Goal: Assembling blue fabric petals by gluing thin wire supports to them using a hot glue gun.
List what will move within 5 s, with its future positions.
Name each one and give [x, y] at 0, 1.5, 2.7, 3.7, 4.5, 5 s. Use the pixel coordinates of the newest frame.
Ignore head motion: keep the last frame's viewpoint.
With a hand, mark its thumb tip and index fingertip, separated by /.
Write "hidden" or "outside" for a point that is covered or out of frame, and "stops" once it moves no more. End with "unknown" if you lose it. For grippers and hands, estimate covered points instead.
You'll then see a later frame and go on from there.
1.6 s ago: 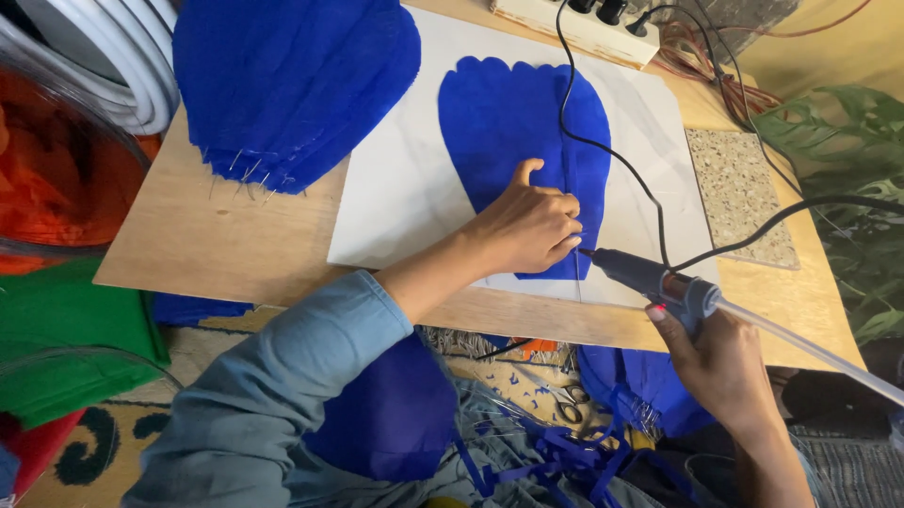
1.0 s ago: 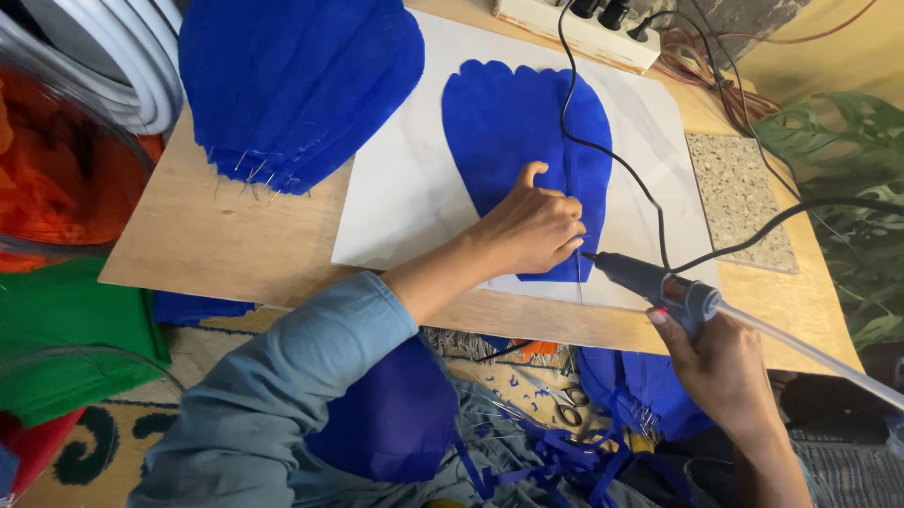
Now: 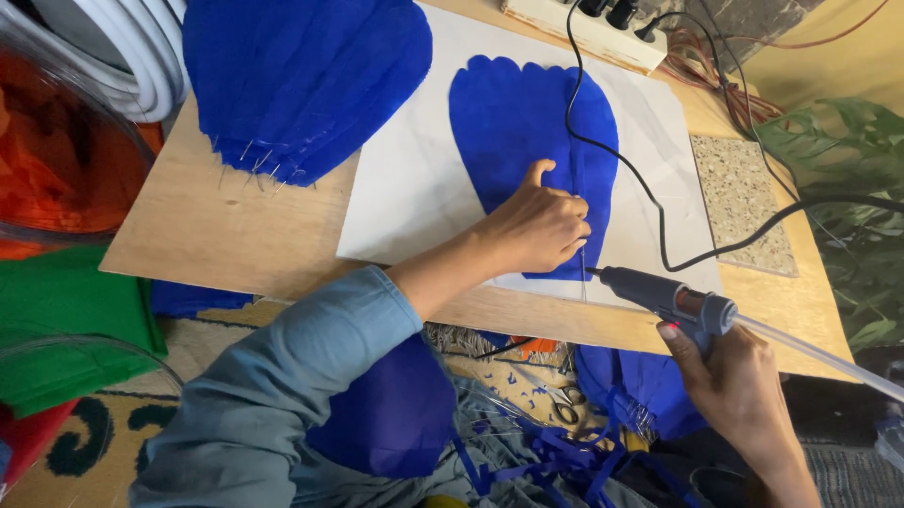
blue hot glue gun: [675, 299] [679, 303] [632, 356] [740, 238] stops
left hand: [578, 235]/[562, 245] [578, 233]/[559, 246] [580, 234]/[569, 241] [591, 239]/[575, 235] [595, 287]/[586, 239] [586, 296]/[591, 234]
right hand: [668, 330]/[685, 298] [668, 335]/[689, 309] [669, 387]/[658, 350] [754, 279]/[766, 248] [608, 244]/[604, 243] [610, 251]/[604, 246]

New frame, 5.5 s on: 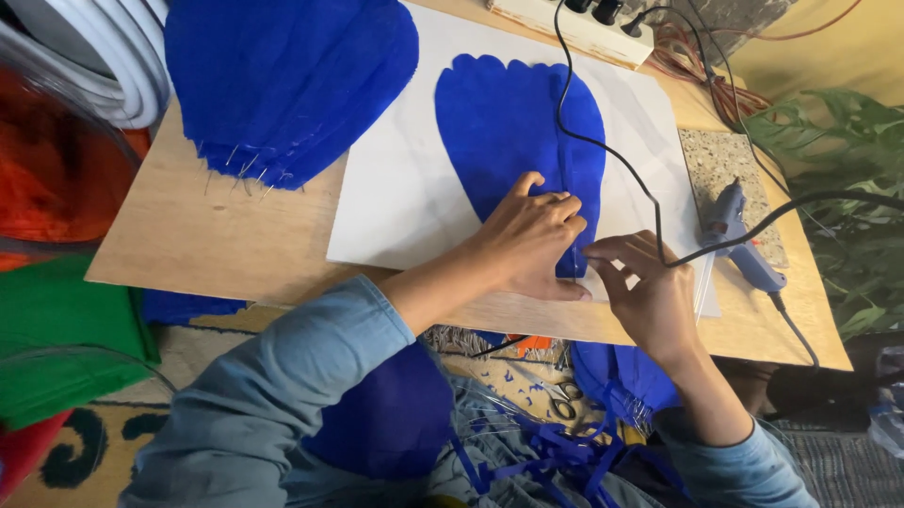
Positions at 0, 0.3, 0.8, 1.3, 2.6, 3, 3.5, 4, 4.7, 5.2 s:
single blue fabric petal: [520, 152] [520, 152] [520, 152] [523, 153] [512, 181] [509, 175] [512, 171] [476, 187] [526, 176] [535, 182]
left hand: [580, 294]/[575, 233] [578, 294]/[573, 234] [580, 299]/[571, 235] [556, 276]/[575, 249] [584, 185]/[581, 165] [589, 223]/[563, 153] [596, 214]/[559, 147] [554, 214]/[561, 163] [640, 239]/[622, 160] [462, 206]/[420, 138]
right hand: [593, 257]/[586, 254] [597, 264]/[586, 252] [602, 267]/[581, 247] [639, 298]/[616, 252] [699, 460]/[716, 422] [599, 314]/[625, 266] [573, 304]/[611, 259] [571, 489]/[583, 454] [566, 483]/[575, 446] [558, 465]/[573, 428]

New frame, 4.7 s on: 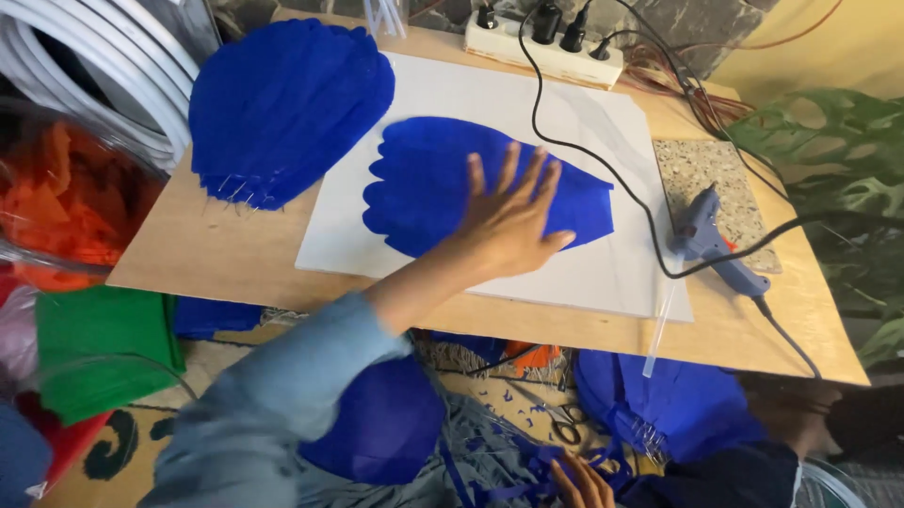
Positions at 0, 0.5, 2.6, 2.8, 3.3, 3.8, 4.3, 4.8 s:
thin metal wire: hidden hidden hidden hidden hidden hidden [516, 389] [506, 414]
left hand: [568, 235]/[550, 164] [399, 211]/[362, 155] [385, 215]/[364, 182] [382, 216]/[363, 182] [388, 213]/[377, 181] unknown
right hand: [540, 495]/[553, 458] [523, 471]/[536, 432] [420, 458]/[452, 415] [460, 484]/[454, 465] [565, 461]/[559, 444] [511, 429]/[501, 424] [491, 411]/[490, 410] [502, 427]/[499, 427]

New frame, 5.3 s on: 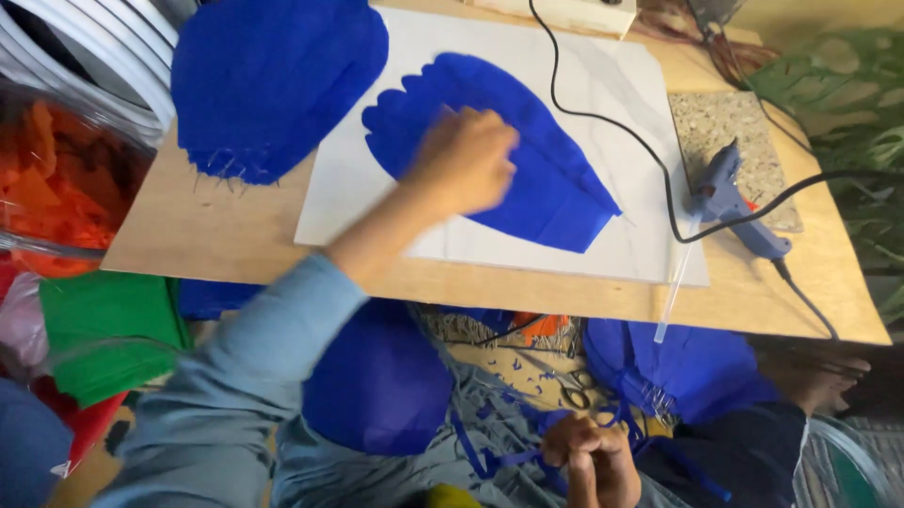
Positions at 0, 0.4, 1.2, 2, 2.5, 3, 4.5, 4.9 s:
thin metal wire: hidden hidden [553, 321] [550, 326] [531, 313] [532, 306] [529, 273] [530, 278]
left hand: [508, 164]/[498, 158] [569, 174]/[565, 136] [547, 301]/[549, 292] [547, 307]/[546, 297] [521, 286]/[521, 272] [543, 306]/[539, 300] [547, 313]/[543, 314] [555, 318]/[545, 320]
right hand: [579, 450]/[573, 444] [560, 435]/[557, 432] [564, 342]/[563, 340] [553, 342]/[552, 353] [546, 354]/[545, 343] [544, 351]/[544, 358] [551, 363]/[549, 356] [559, 363]/[553, 353]

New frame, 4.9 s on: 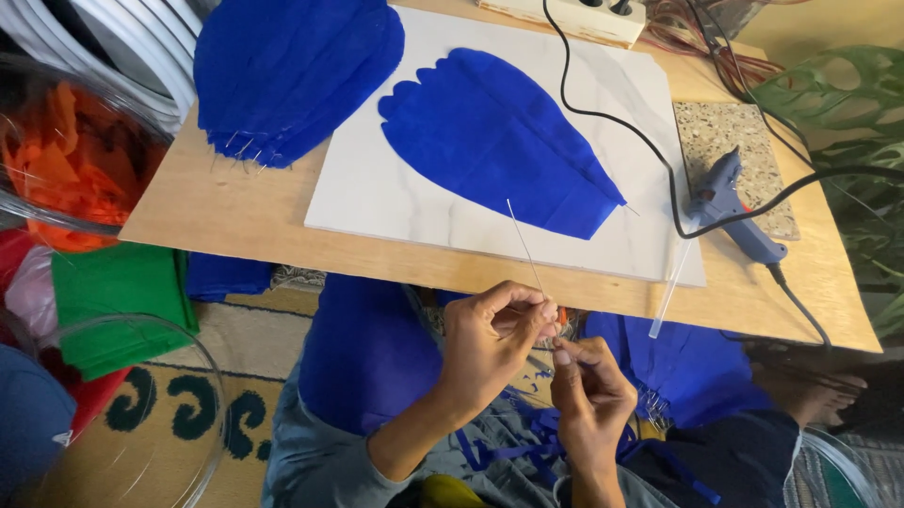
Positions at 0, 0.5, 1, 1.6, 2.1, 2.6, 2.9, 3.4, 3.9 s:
single blue fabric petal: [499, 143] [499, 143] [499, 143] [499, 143] [499, 143] [513, 145] stops
thin metal wire: [535, 271] [529, 254] [514, 251] [509, 230] [540, 228] [558, 199] [537, 165] stops
left hand: [558, 308]/[548, 310] [555, 311]/[548, 315] [545, 294]/[540, 302] [554, 306]/[549, 315] [512, 223]/[508, 201] [495, 165]/[502, 122] [492, 143]/[492, 116] [501, 132]/[499, 108] [499, 132]/[501, 107]
right hand: [560, 355]/[554, 345] [556, 357]/[553, 354] [564, 354]/[562, 345] [571, 354]/[569, 352] [611, 359]/[609, 355] [635, 295]/[626, 280] [587, 230]/[576, 213] [576, 217]/[565, 201] [570, 221]/[559, 205]

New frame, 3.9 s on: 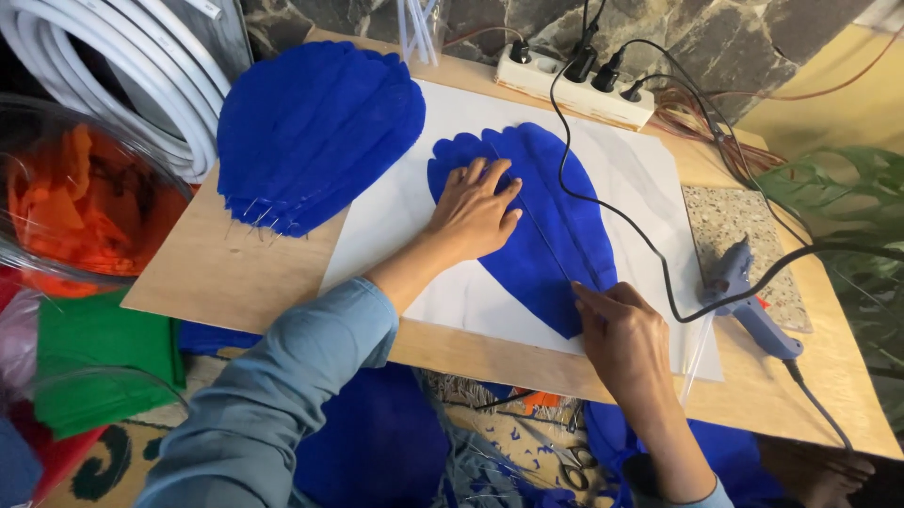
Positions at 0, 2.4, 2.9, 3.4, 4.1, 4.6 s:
thin metal wire: [540, 233] [550, 270] stops
narrow blue fabric strip: hidden hidden [536, 486] outside [558, 242] [551, 236]
right hand: [586, 306]/[575, 289] [564, 461]/[559, 451] [532, 482]/[530, 467] outside [558, 218]/[561, 209] [557, 275]/[569, 249]

